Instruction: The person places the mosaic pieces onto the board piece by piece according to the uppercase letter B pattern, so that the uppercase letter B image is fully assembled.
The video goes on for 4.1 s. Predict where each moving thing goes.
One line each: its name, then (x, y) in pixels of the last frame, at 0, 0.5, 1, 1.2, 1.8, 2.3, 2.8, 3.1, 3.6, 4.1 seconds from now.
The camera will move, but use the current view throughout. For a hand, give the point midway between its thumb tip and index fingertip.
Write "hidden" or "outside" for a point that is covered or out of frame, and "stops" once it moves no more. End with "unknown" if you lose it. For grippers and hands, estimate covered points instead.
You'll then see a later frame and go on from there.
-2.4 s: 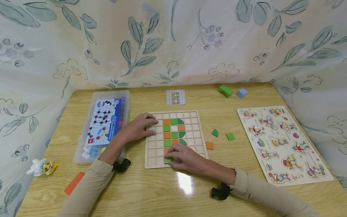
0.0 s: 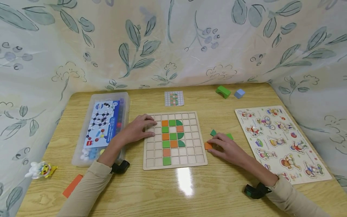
orange square tile: (208, 146) (200, 148) (176, 160) stops
right hand: (210, 148) (201, 151) (176, 163) (175, 163) (175, 163) (181, 156) (211, 135) (222, 136) (229, 137) (230, 138)

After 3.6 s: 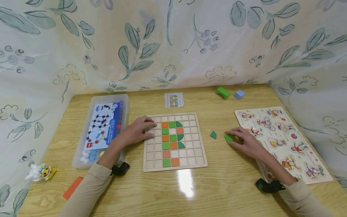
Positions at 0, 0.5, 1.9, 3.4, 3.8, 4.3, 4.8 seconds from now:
light green square tile: (229, 138) (228, 138) (182, 151) stops
right hand: (229, 138) (230, 139) (182, 154) (214, 136) (214, 137) (214, 137) (208, 140)

